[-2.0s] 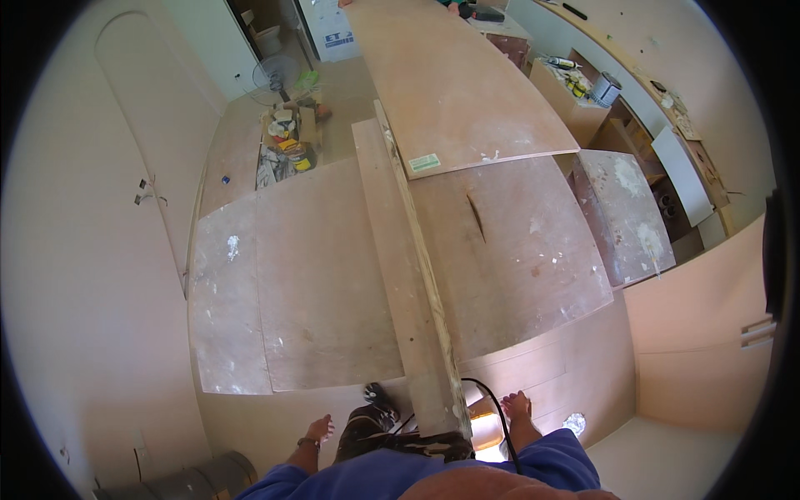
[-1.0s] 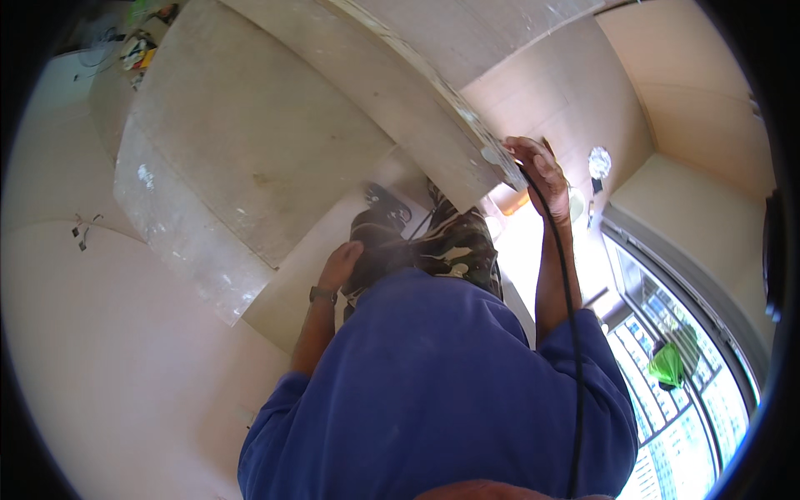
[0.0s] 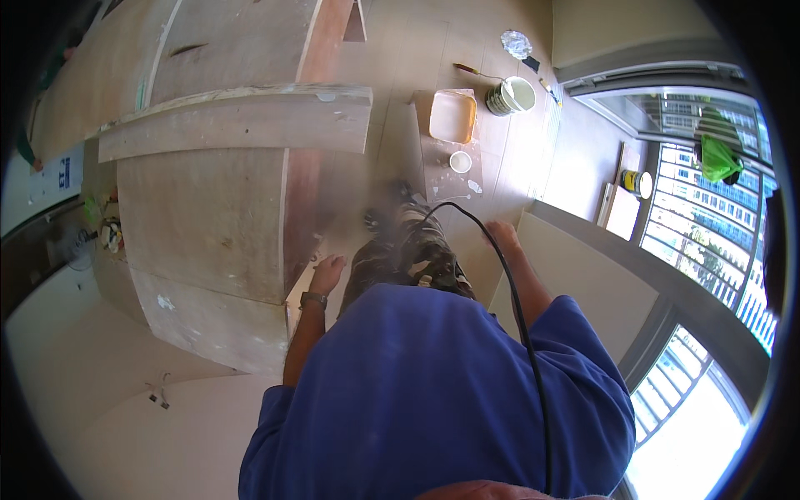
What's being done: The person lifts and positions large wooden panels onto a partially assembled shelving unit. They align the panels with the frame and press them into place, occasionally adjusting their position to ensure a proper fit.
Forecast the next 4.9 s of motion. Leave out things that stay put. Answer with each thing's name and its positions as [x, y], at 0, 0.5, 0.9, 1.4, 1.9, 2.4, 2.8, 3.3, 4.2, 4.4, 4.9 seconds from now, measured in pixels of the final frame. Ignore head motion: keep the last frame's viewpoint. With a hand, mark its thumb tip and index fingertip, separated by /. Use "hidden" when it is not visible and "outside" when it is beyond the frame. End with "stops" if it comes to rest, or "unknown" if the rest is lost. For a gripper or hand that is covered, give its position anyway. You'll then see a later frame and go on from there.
paint bucket with small roller: [510, 96] [510, 96] [510, 96] [510, 96] [514, 102] [514, 102] [552, 121] [594, 147] stops
small paint-stained wooden stool: [448, 156] [448, 156] [448, 156] [448, 156] [448, 156] [448, 156] [448, 156] [448, 156] [448, 156] [448, 156] [461, 143]
small white cup: [460, 161] [460, 161] [460, 161] [460, 161] [460, 161] [460, 161] [460, 161] [460, 161] [460, 161] [460, 161] [476, 150]
left hand: [343, 258]/[344, 260] [351, 273]/[354, 276] [398, 302]/[399, 303] [419, 244]/[412, 247] [481, 252]/[457, 254] [488, 246]/[466, 249] [488, 239]/[467, 243] [496, 231]/[474, 236] [432, 157]/[423, 161] [421, 148]/[407, 150] [434, 130]/[430, 132]
right hand: [488, 228]/[487, 232] [513, 232]/[510, 239] [553, 224]/[547, 227] [569, 180]/[566, 183] [511, 114]/[512, 111] [518, 106]/[516, 108] [565, 120]/[562, 123] [606, 153]/[602, 157] [556, 144]/[553, 142] [483, 149]/[479, 142] [477, 132]/[472, 133]

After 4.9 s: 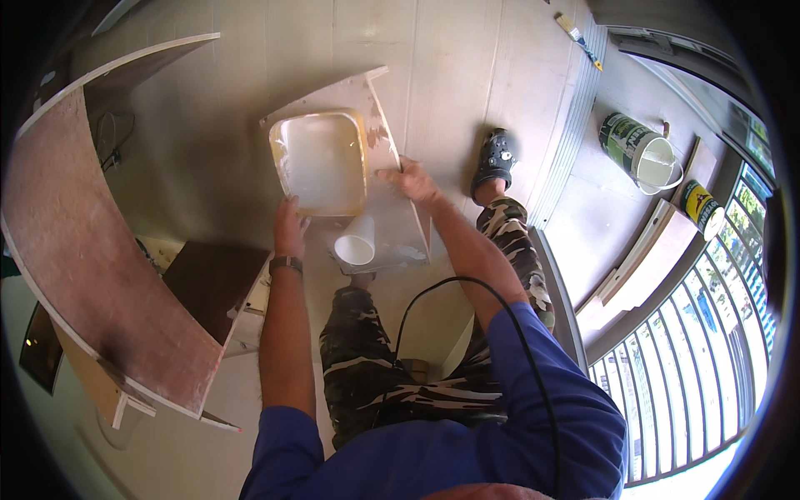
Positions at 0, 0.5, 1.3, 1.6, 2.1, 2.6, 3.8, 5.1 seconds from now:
small paint-stained wooden stool: [369, 181] [418, 123] [450, 63] [471, 44] stops
yellow plastic paint tray: [319, 162] [405, 54] outside outside outside stops
small white cup: [355, 244] [427, 160] [469, 77] [508, 57] [523, 53] [523, 53] [523, 53] hidden
left hand: [295, 198]/[298, 194] [349, 97]/[353, 96] [385, 8]/[384, 13] outside [413, 339]/[405, 321] [371, 472]/[372, 458] outside unknown
right hand: [382, 175]/[381, 168] [461, 90]/[452, 85] [499, 23]/[487, 20] [519, 1]/[504, 1] [607, 73]/[592, 67] [628, 407]/[613, 291] [302, 489]/[304, 474] [140, 197]/[213, 172]

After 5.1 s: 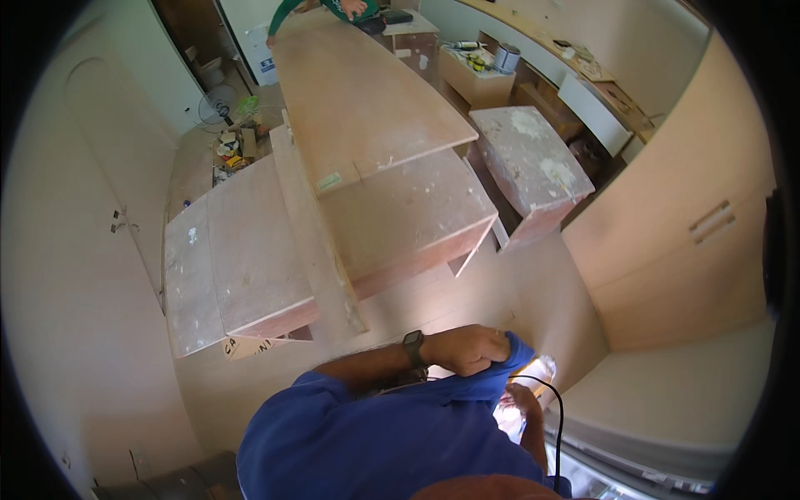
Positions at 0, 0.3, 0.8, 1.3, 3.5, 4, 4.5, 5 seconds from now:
large plywood panel: [356, 94] [356, 94] [356, 94] [405, 128] [372, 105] stops
left hand: [488, 364]/[503, 362] [488, 315]/[493, 303] [549, 262]/[556, 261] [552, 136]/[553, 128] [543, 109]/[543, 114] [507, 87]/[497, 87] [494, 92]/[489, 93] [500, 89]/[492, 87]
right hand: [507, 386]/[502, 389] [512, 322]/[507, 322] [488, 165]/[492, 167] [458, 127]/[461, 125] [374, 160]/[368, 150] stops

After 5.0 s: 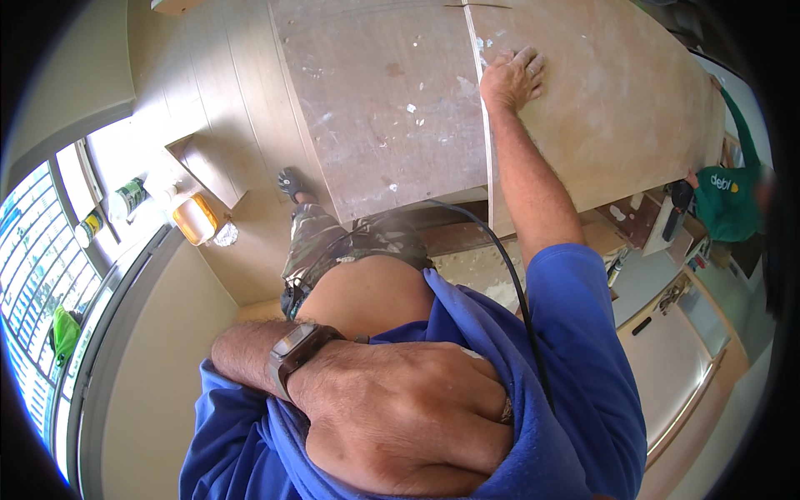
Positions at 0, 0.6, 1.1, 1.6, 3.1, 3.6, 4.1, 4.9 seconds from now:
large plywood panel: [600, 110] [598, 105] [602, 110] [597, 103] [572, 90] [560, 93] [553, 89] [555, 89]
left hand: outside/[510, 488] [437, 479]/[436, 459] [418, 492]/[452, 464] [387, 483]/[378, 456] [233, 469]/[249, 451] [196, 470]/[212, 456] [173, 451]/[175, 432] [202, 177]/[221, 157]
right hand: [506, 52]/[533, 50] [508, 53]/[534, 50] [505, 53]/[533, 50] [507, 53]/[534, 50] [479, 52]/[509, 46] [458, 51]/[491, 45] [452, 53]/[486, 45] [443, 56]/[476, 47]

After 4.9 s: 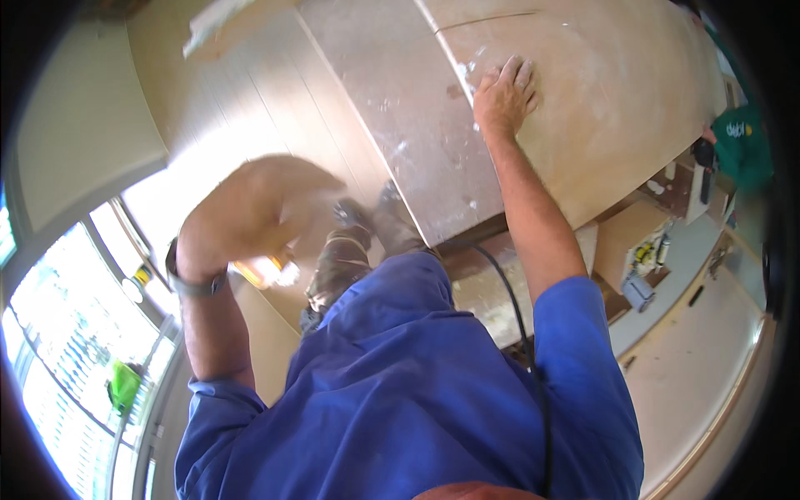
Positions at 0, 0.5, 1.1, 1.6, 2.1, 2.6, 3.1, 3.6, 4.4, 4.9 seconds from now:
large plywood panel: [594, 87] [583, 66] [552, 56] [572, 59] [567, 56] [565, 56] [561, 56] [562, 55] [559, 60] [574, 54]
left hand: [330, 212]/[348, 190] outside outside outside outside outside outside outside outside outside
right hand: [492, 71]/[517, 58] [497, 80]/[521, 74] [511, 90]/[541, 102] stops

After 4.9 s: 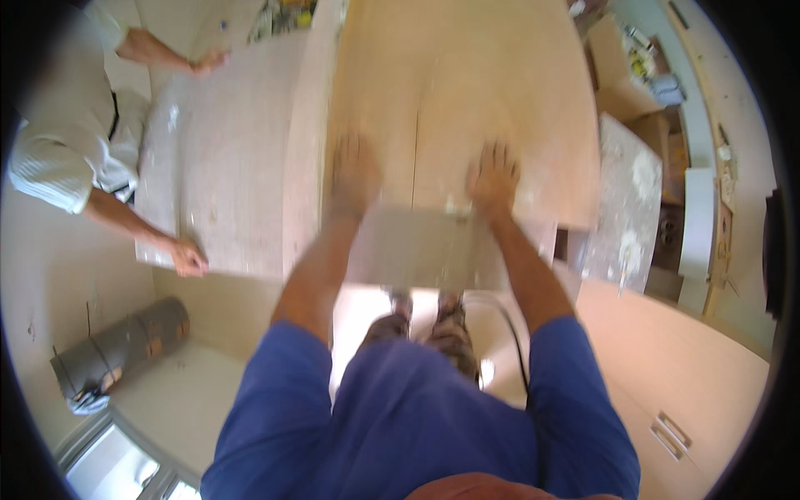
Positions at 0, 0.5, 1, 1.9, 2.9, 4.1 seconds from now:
large plywood panel: [462, 87] [471, 23] [470, 70] [501, 85] [499, 88] [507, 80]
left hand: [371, 160]/[362, 137] [372, 162]/[364, 137] [440, 184]/[435, 157] [526, 371]/[528, 352] [627, 463]/[639, 434] [659, 458]/[686, 428]
right hand: [473, 165]/[492, 142] [473, 165]/[492, 143] [475, 160]/[492, 138] [454, 162]/[453, 130] [449, 156]/[450, 125] [446, 158]/[445, 126]

